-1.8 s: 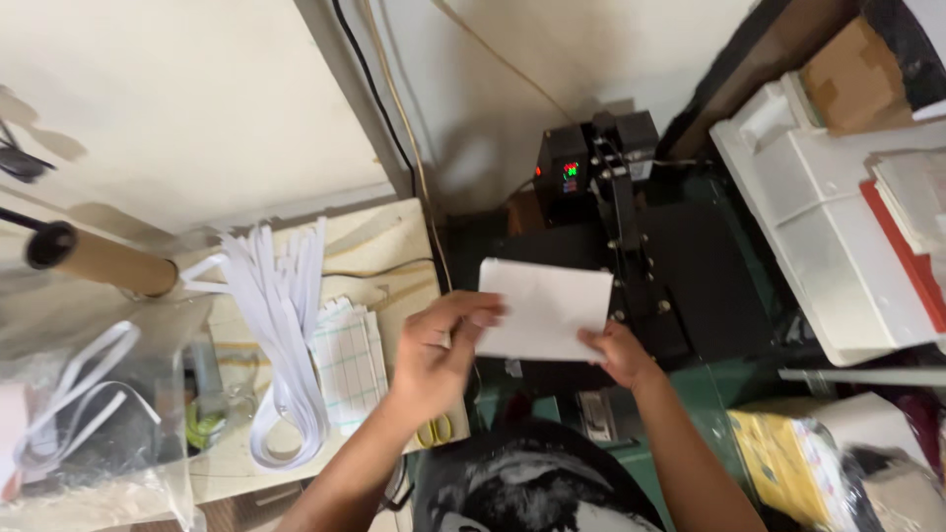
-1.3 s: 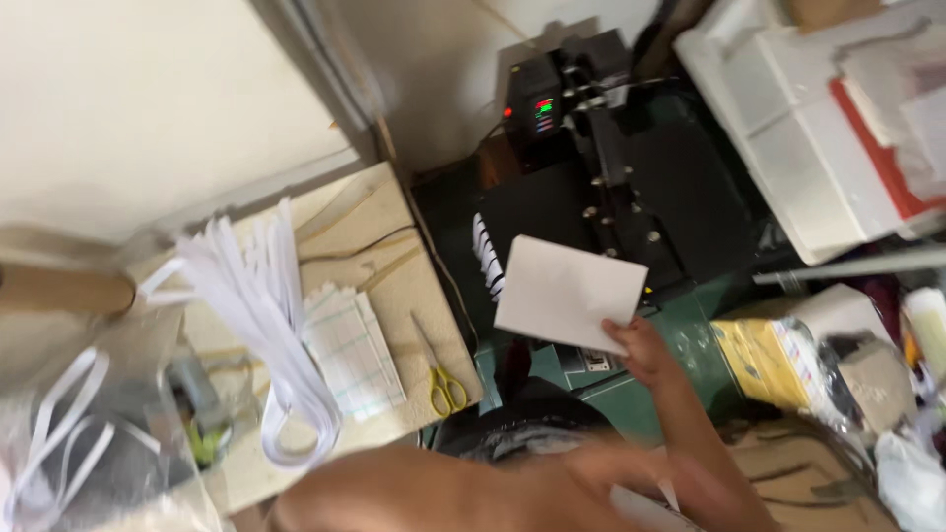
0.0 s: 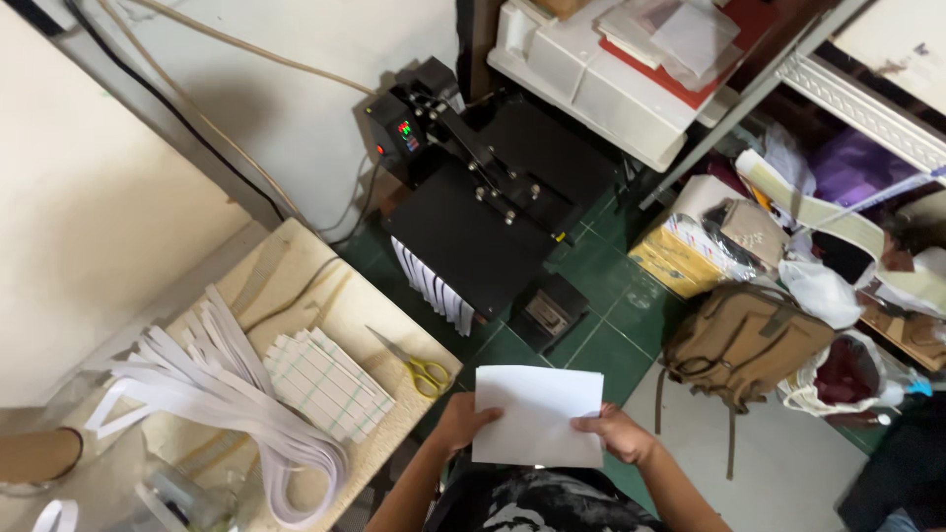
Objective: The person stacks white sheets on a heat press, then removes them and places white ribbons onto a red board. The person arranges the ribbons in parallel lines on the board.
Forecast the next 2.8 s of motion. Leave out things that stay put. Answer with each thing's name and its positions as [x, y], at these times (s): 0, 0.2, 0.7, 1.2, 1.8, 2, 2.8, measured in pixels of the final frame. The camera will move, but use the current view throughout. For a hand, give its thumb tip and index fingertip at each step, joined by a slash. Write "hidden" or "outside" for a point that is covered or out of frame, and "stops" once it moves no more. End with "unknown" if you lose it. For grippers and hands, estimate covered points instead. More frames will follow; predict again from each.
white paper sheet: [538, 417] [568, 455] [604, 441] [565, 419] [541, 383] [519, 372] [494, 315]
yellow-handled scissors: [412, 365] [412, 365] [412, 365] [412, 365] [387, 360] [379, 356] [371, 348]
left hand: [500, 412]/[498, 406] [493, 423]/[496, 422] [509, 433]/[498, 423] [521, 412]/[519, 406] [425, 393]/[434, 376] [422, 384]/[424, 370] [451, 339]/[451, 342]
right hand: [575, 424]/[567, 412] [605, 465]/[602, 454] [637, 461]/[631, 453] [605, 438]/[598, 431] [577, 400]/[570, 397] [555, 382]/[548, 376] [530, 293]/[523, 297]

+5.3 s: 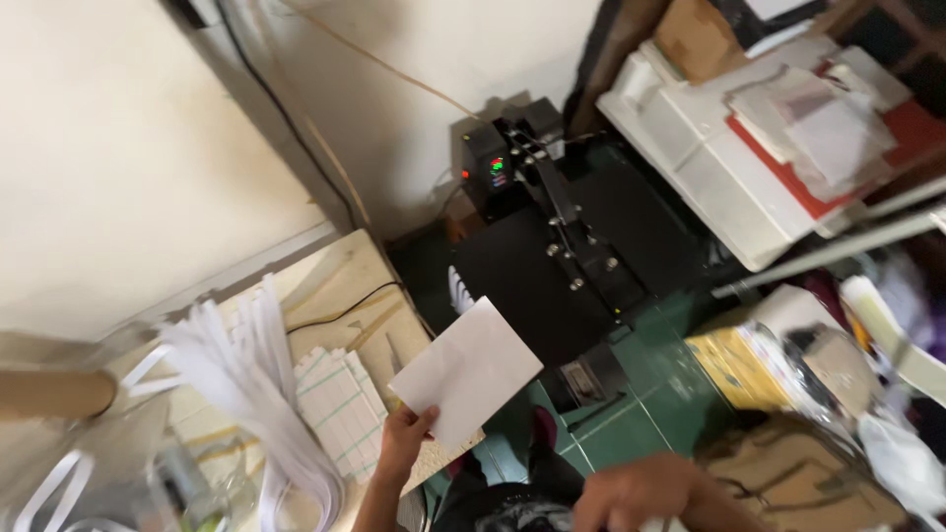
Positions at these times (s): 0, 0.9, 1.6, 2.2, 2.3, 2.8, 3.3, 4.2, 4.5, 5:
white paper sheet: [466, 372] [619, 498] [615, 520] [613, 501] [615, 499] [621, 436] [657, 462] [559, 351] [546, 337] [524, 306]
left hand: [434, 406]/[437, 408] [525, 429]/[525, 434] outside [400, 449]/[405, 445] [423, 448]/[426, 447] [471, 382]/[468, 396] [515, 393]/[505, 412] [459, 350]/[468, 351] [443, 340]/[452, 341] [408, 369]/[415, 364]
right hand: [646, 485]/outside outside outside [628, 528]/outside [627, 524]/outside [639, 467]/[632, 476] [687, 491]/[666, 504] [580, 376]/[579, 374] [568, 345]/[565, 344] [537, 315]/[529, 318]

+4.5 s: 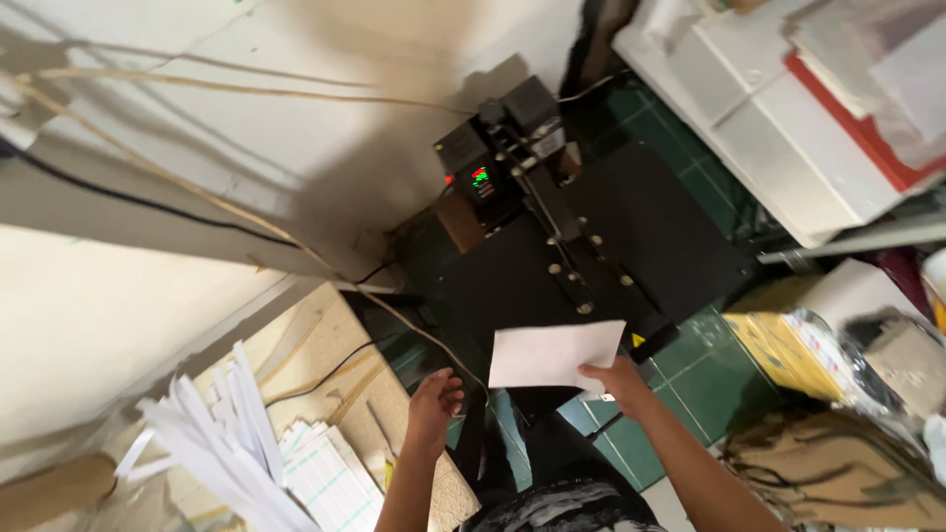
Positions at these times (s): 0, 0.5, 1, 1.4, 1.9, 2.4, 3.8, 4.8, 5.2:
white paper sheet: [556, 356] [529, 326] [601, 417] [636, 510] outside [561, 493] outside [534, 495] [523, 470]
left hand: [440, 377]/[451, 373] [404, 413]/[413, 401] [457, 368]/[472, 361] [558, 416]/[560, 410] [552, 488]/[556, 479] [496, 485]/[498, 478] [446, 505]/[455, 499] [488, 481]/[488, 466] [462, 452]/[465, 441]
right hand: [580, 368]/[579, 361] [544, 339]/[535, 337] [634, 438]/[634, 424] outside outside outside/[615, 523] outside [593, 527]/[594, 501] [575, 485]/[574, 472]

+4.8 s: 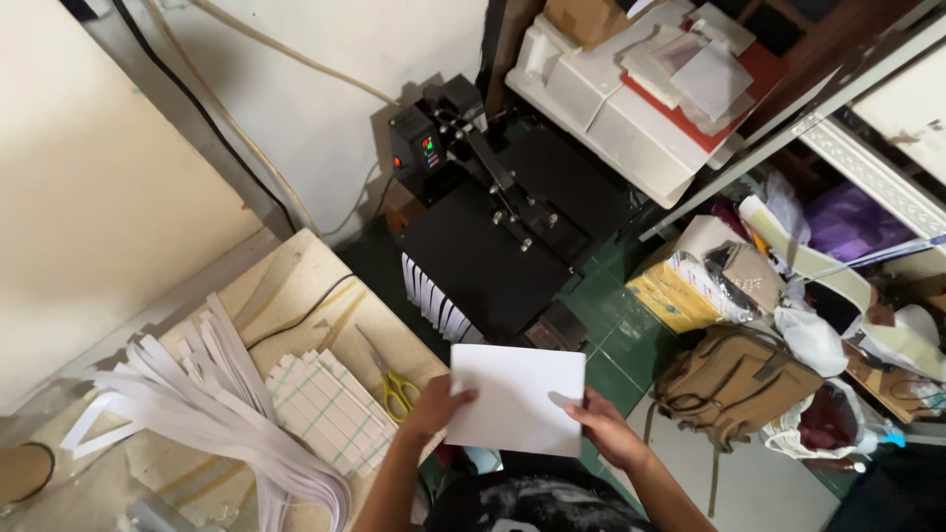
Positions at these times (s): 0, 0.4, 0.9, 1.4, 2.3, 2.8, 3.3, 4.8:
white paper sheet: [516, 399] [504, 390] [519, 370] [595, 384] [603, 385] [585, 326] [585, 345] [471, 347]
left hand: [474, 392]/[470, 388] [443, 383]/[443, 378] [453, 370]/[454, 367] [469, 365]/[474, 363] [485, 368]/[485, 367] [626, 361]/[625, 346] outside/[817, 495] [444, 359]/[441, 375]
right hand: [571, 407]/[566, 396] [547, 393]/[543, 391] [548, 380]/[541, 375] [616, 407]/[607, 402] [622, 401]/[614, 400] [597, 336]/[587, 336] [605, 350]/[597, 341] [607, 389]/[597, 391]

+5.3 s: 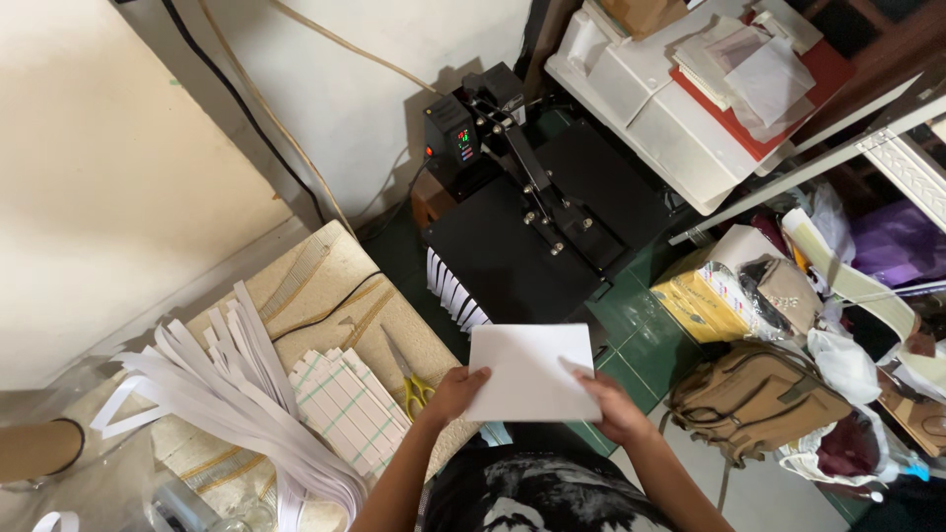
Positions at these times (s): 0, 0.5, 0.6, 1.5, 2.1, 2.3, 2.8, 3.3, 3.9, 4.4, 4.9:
white paper sheet: [532, 372] [536, 358] [536, 360] [572, 296] [540, 346] [535, 357] [427, 348] [393, 386] stops
left hand: [486, 369]/[491, 381] [474, 372]/[484, 370] outside [574, 403]/[564, 352] [504, 354]/[520, 350] [473, 340]/[496, 340] [389, 371]/[376, 383] [592, 397]/[587, 356] [593, 363]/[605, 357] [664, 386]/[666, 331] [580, 406]/[567, 351]
right hand: [580, 375]/[573, 371] [567, 372]/[560, 368] [572, 374]/[564, 369] [584, 339]/[570, 336] [588, 354]/[565, 351] [574, 373]/[567, 370] [590, 375]/[585, 372] [597, 360]/[548, 376] [648, 421]/[605, 370] [605, 368]/[582, 342] [596, 347]/[552, 367]

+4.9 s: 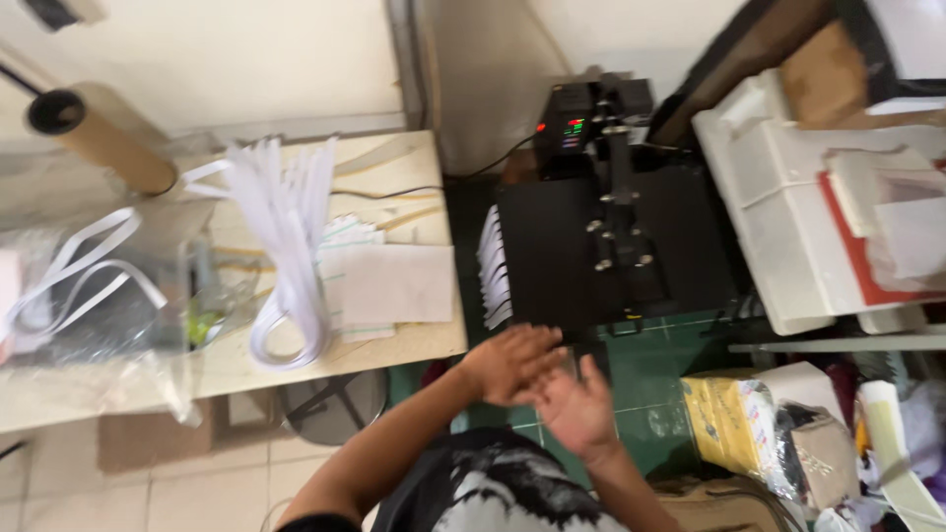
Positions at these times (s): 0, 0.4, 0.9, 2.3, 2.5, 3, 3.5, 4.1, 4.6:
white paper sheet: [396, 284] [396, 284] [432, 275] [558, 308] [568, 310] [551, 345] [553, 330] [564, 314] [526, 319]
left hand: [542, 400]/[560, 347] [462, 339]/[451, 297] [454, 301]/[465, 291] [509, 324]/[510, 326] [515, 330]/[515, 331] [463, 263]/[462, 267] [500, 328]/[503, 331] [507, 342]/[508, 346] [471, 316]/[471, 318]
right hand: [586, 356]/[537, 348] [621, 353]/[564, 337] [635, 401]/[581, 376] [568, 365]/[553, 358] [525, 355]/[524, 350] [525, 405]/[525, 403] [560, 383]/[559, 383] [559, 356]/[538, 370] [573, 371]/[557, 377]

